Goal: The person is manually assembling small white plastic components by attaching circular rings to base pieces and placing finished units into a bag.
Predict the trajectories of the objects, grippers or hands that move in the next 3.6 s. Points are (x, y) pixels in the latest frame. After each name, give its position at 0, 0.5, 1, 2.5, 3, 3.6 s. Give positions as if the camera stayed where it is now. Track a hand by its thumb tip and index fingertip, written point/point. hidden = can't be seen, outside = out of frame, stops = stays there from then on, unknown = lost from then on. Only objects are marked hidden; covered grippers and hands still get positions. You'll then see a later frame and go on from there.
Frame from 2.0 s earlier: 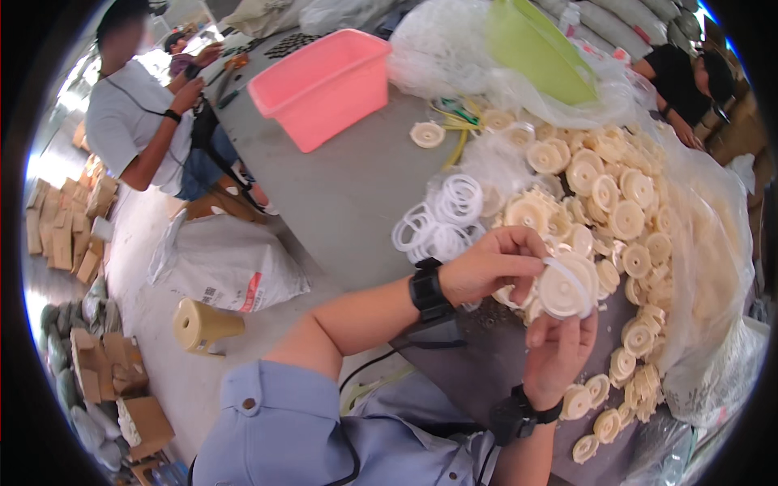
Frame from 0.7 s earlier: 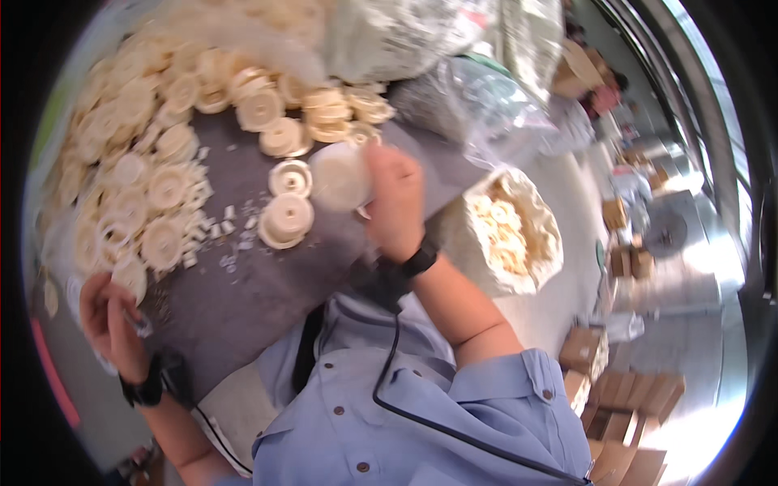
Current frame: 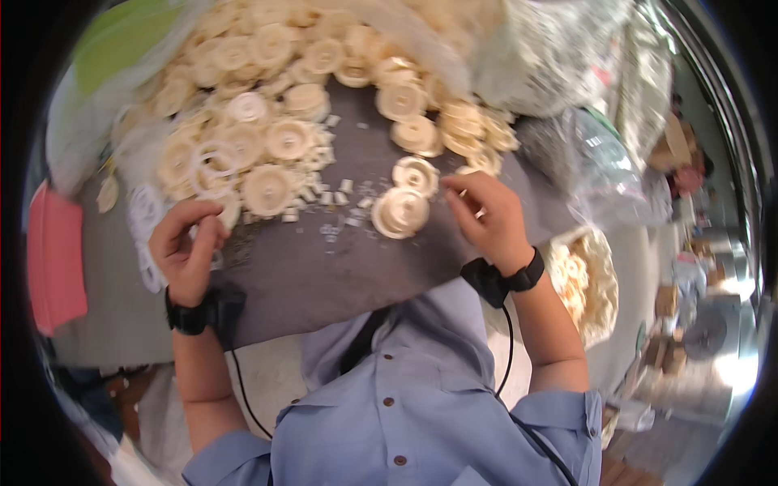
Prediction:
cream plastic base disc: (219, 209) (215, 214) (223, 212) (231, 252) (249, 248) (258, 220)
white flexible ring: hidden hidden hidden (224, 249) (244, 246) (256, 220)
left hand: (208, 218)/(215, 208) (138, 201)/(132, 194) (202, 201)/(207, 185) (199, 202)/(208, 197) (218, 207)/(234, 189) (184, 204)/(198, 157)
right hand: (452, 201)/(451, 188) (229, 211)/(222, 189) (243, 227)/(239, 221) (240, 219)/(222, 239) (260, 200)/(241, 232) (287, 255)/(279, 212)

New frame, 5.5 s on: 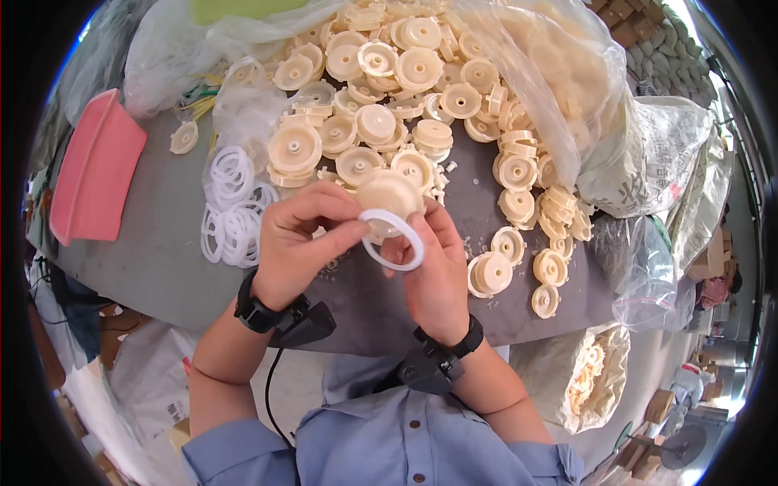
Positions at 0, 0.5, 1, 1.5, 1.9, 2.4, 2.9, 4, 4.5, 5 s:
cream plastic base disc: (390, 200) (395, 216) (417, 229) (376, 317) (390, 311) (416, 254) (384, 313) (370, 312) (589, 300) hidden
white flexible ring: (391, 239) (387, 220) (411, 237) (373, 323) (388, 313) (412, 259) (381, 314) (368, 313) (589, 300) hidden
left hand: (361, 234)/(361, 223) (347, 211)/(334, 212) (354, 227)/(348, 222) (302, 324)/(338, 274) (350, 329)/(376, 293) (327, 286)/(382, 214) (304, 333)/(357, 304) (365, 319)/(356, 313) (335, 273)/(357, 259) (324, 230)/(327, 222)
right hand: (425, 211)/(407, 206) (383, 266)/(404, 217) (400, 281)/(418, 221) (406, 366)/(392, 282) (394, 308)/(429, 269) (440, 288)/(425, 230) (397, 362)/(380, 310) (377, 320)/(376, 304) (588, 328)/(593, 312) (617, 366)/(623, 362)

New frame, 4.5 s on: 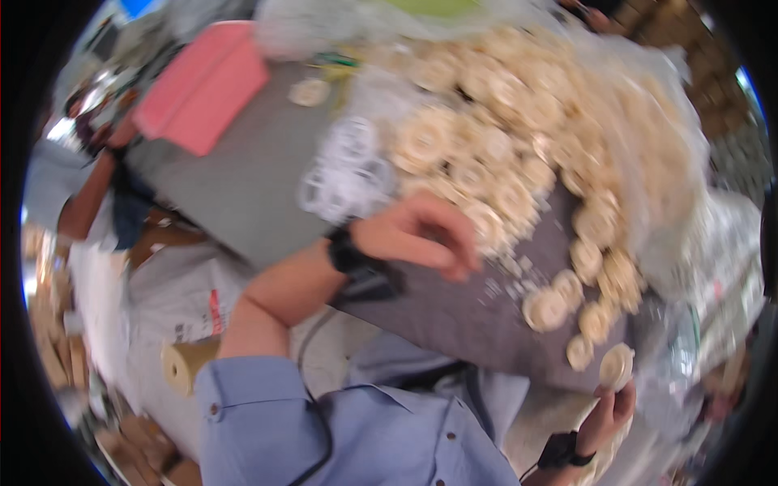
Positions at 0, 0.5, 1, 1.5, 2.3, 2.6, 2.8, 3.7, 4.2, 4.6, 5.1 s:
cream plastic base disc: (548, 307) (548, 307) (548, 307) (432, 304) (453, 295) (451, 290) (462, 291) (533, 303) (535, 304) (530, 312) (519, 312)
white flexible ring: hidden hidden hidden hidden hidden hidden (359, 147) (524, 306) (528, 305) (518, 316) (512, 313)
left hand: (450, 259)/(469, 255) (438, 224)/(443, 218) (401, 166)/(407, 158) (344, 153)/(343, 139) (369, 135)/(364, 129) (359, 132)/(354, 130) (368, 126)/(367, 124) (514, 293)/(507, 278) (511, 290)/(509, 277) (501, 287)/(502, 282) (501, 293)/(517, 284)
right hand: (607, 391)/(616, 380) (610, 448)/(615, 447) (542, 349)/(555, 327) (441, 315)/(439, 300) (479, 304)/(460, 295) (475, 300)/(460, 293) (487, 301)/(472, 291) (517, 337)/(534, 297) (513, 334)/(535, 292) (506, 346)/(530, 296) (530, 323)/(524, 295)

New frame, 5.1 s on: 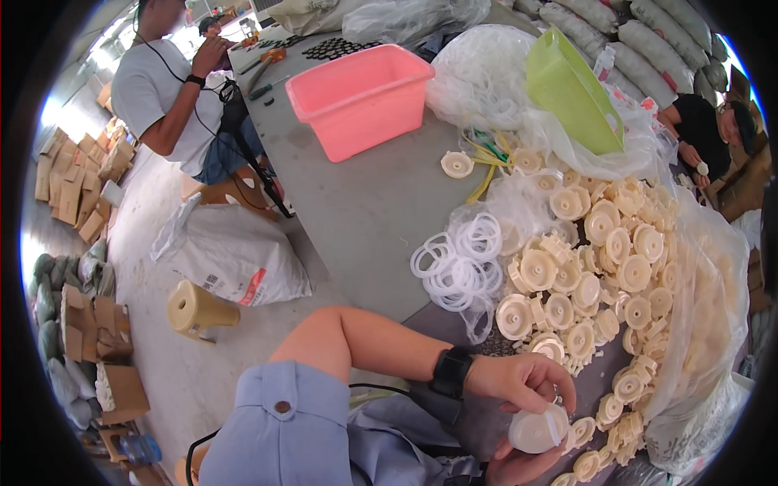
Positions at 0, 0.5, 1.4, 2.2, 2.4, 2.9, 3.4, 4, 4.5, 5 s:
cream plastic base disc: (539, 428) (536, 423) (571, 402) (572, 407) (562, 407) (512, 428) outside hidden hidden hidden
white flexible ring: (539, 428) (536, 423) (571, 402) (572, 407) (562, 407) (512, 428) outside hidden hidden hidden
left hand: (543, 410)/(556, 407) (557, 404)/(567, 405) (544, 399)/(588, 371) (538, 407)/(569, 391) (530, 405)/(554, 397) (526, 421)/(521, 422) (545, 353)/(553, 351) (538, 291)/(538, 283) (511, 235)/(514, 222) (486, 239)/(491, 221)
right hand: (547, 440)/(551, 416) (527, 431)/(545, 422) (548, 426)/(573, 400) (552, 424)/(571, 398) (563, 429)/(565, 398) (526, 431)/(535, 420) outside outside (585, 368)/(589, 351) (546, 292)/(544, 282)

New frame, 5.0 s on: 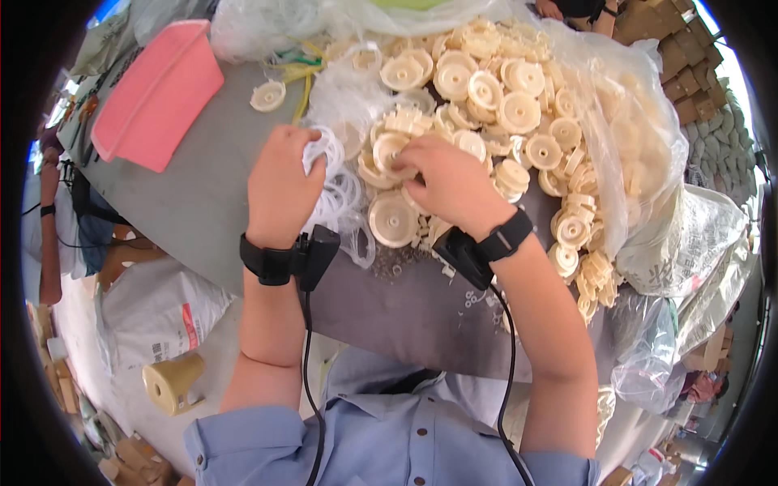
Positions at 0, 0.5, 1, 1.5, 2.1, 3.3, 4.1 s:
cream plastic base disc: (393, 152) (408, 139) (479, 237) (469, 270) (487, 271) stops
white flexible ring: (321, 148) (384, 205) (471, 286) (458, 277) (473, 284) (464, 289) (479, 280)
left hand: (317, 158)/(312, 138) (315, 144)/(313, 130) (437, 266)/(449, 252) (444, 260)/(448, 244) (446, 279)/(455, 258) (443, 267)/(445, 256) (455, 275)/(459, 253)
right hand: (414, 178)/(407, 168) (414, 168)/(420, 159) (496, 263)/(484, 252) (477, 294)/(477, 272) (496, 291)/(496, 278) (488, 290)/(493, 274) (481, 305)/(492, 282)

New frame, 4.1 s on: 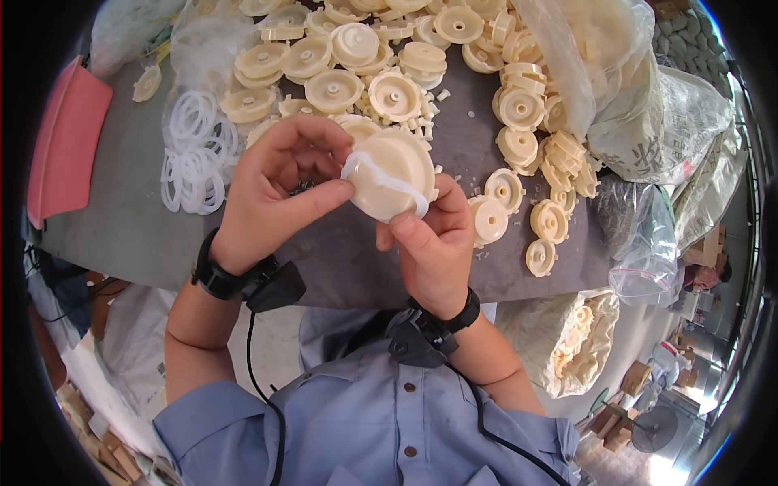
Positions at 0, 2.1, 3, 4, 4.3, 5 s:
cream plastic base disc: (391, 174) (571, 257) hidden hidden hidden hidden
white flexible ring: (385, 185) (571, 257) hidden hidden hidden hidden
cream plastic base disc: (355, 134) (355, 134) (355, 134) (344, 126) (344, 118) (352, 154)
white flexible ring: hidden hidden hidden (194, 75) (340, 119) (346, 161)
left hand: (348, 186)/(345, 156) (303, 170)/(331, 144) (127, 113)/(144, 102) (188, 102)/(184, 86) (297, 134)/(302, 116) (301, 138)/(314, 122)
right hand: (396, 219)/(409, 184) (607, 257)/(584, 256) (391, 85)/(388, 59) (361, 139)/(353, 135) (380, 145)/(366, 127) (368, 186)/(342, 163)

